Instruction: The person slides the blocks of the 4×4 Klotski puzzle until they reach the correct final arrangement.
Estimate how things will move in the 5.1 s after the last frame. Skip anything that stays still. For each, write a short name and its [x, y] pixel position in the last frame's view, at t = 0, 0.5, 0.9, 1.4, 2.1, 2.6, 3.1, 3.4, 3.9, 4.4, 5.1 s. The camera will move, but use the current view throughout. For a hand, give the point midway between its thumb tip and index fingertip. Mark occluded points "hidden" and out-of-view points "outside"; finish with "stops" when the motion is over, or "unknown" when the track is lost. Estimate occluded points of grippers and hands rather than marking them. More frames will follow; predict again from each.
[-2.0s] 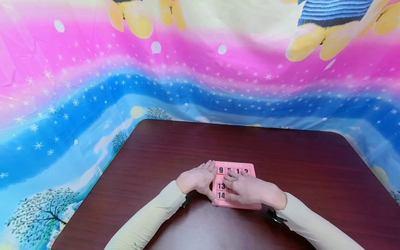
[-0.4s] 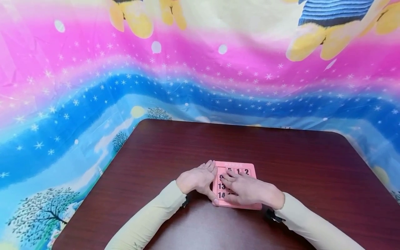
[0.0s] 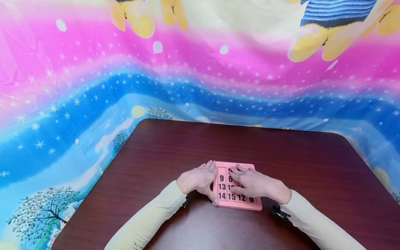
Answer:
pink number 5 tile: [230, 171] [228, 171] [222, 171] stops
pink number 1 tile: hidden hidden hidden hidden [239, 173] [237, 172] [231, 172] stops
right hand: [232, 182] [229, 182] [223, 181] [240, 181] [241, 182] [236, 181] [232, 181] [244, 181] unknown

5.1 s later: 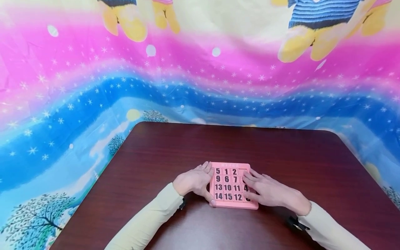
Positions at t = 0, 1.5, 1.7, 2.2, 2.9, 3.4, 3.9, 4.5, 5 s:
pink number 3 tile: [244, 180] [243, 172] stops
pink number 4 tile: [246, 188] [246, 188] [246, 188] [246, 188] [245, 181] stops
pink number 8 tile: [248, 198] [248, 198] [248, 198] [248, 198] [248, 198] [248, 198] [247, 198] [246, 190] [245, 188]
right hand: [245, 187] [248, 185] [250, 191] [248, 199] [247, 191] [249, 209] [249, 217] [249, 207] [245, 207]

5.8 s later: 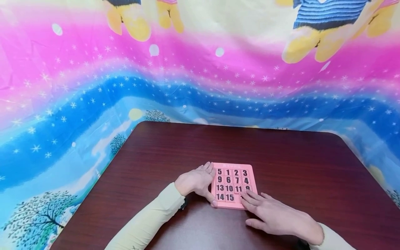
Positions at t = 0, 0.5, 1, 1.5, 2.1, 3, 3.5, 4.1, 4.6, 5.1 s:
pink number 15 tile: [230, 197] [230, 197] [230, 197] [234, 198] [240, 198] hidden hidden hidden hidden hidden
pink number 14 tile: [221, 197] [221, 197] [221, 197] [221, 197] [221, 197] [222, 197] [229, 198] stops
pink number 13 tile: [220, 187] [220, 187] [220, 187] [220, 187] [220, 187] [220, 187] [220, 187] [220, 187] [220, 189] [220, 197]
right hand: [244, 212] [248, 211] [232, 209] [232, 211] [240, 210] [225, 211] [235, 212] [227, 200] [224, 200] [224, 209]

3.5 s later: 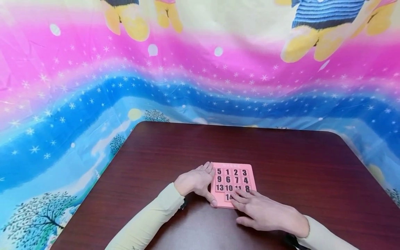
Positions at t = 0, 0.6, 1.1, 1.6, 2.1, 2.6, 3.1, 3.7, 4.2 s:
pink number 9 tile: [219, 179] [219, 179] [219, 179] [219, 179] [219, 179] [219, 180] [219, 186] stops
pink number 13 tile: [219, 187] [219, 187] [219, 188] [220, 197] stops
right hand: [234, 211] [226, 199] [223, 199] [224, 209] [223, 193] [224, 191] [223, 197] [224, 188] [223, 181]

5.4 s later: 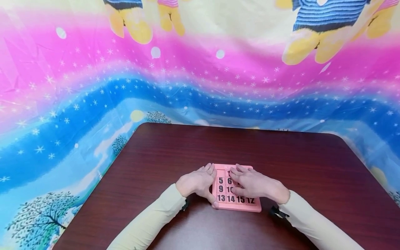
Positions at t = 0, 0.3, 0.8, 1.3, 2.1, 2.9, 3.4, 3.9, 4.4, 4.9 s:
pink number 1 tile: [229, 174] [228, 173] [221, 173] stops
pink number 2 tile: hidden hidden hidden [237, 174] [235, 174] [229, 174] stops
pink number 3 tile: hidden hidden hidden hidden hidden [246, 174] [241, 174] [237, 174] stops
right hand: [232, 183] [232, 183] [223, 182] [239, 183] [237, 184] [245, 181] unknown

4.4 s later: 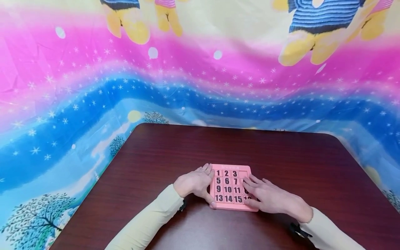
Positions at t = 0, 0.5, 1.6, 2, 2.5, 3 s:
pink number 4 tile: [245, 182] [245, 178] [243, 174] stops
pink number 8 tile: [246, 190] [246, 190] [246, 189] [245, 184] stops
right hand: [245, 193] [246, 188] [248, 202] [247, 195] [250, 200] unknown

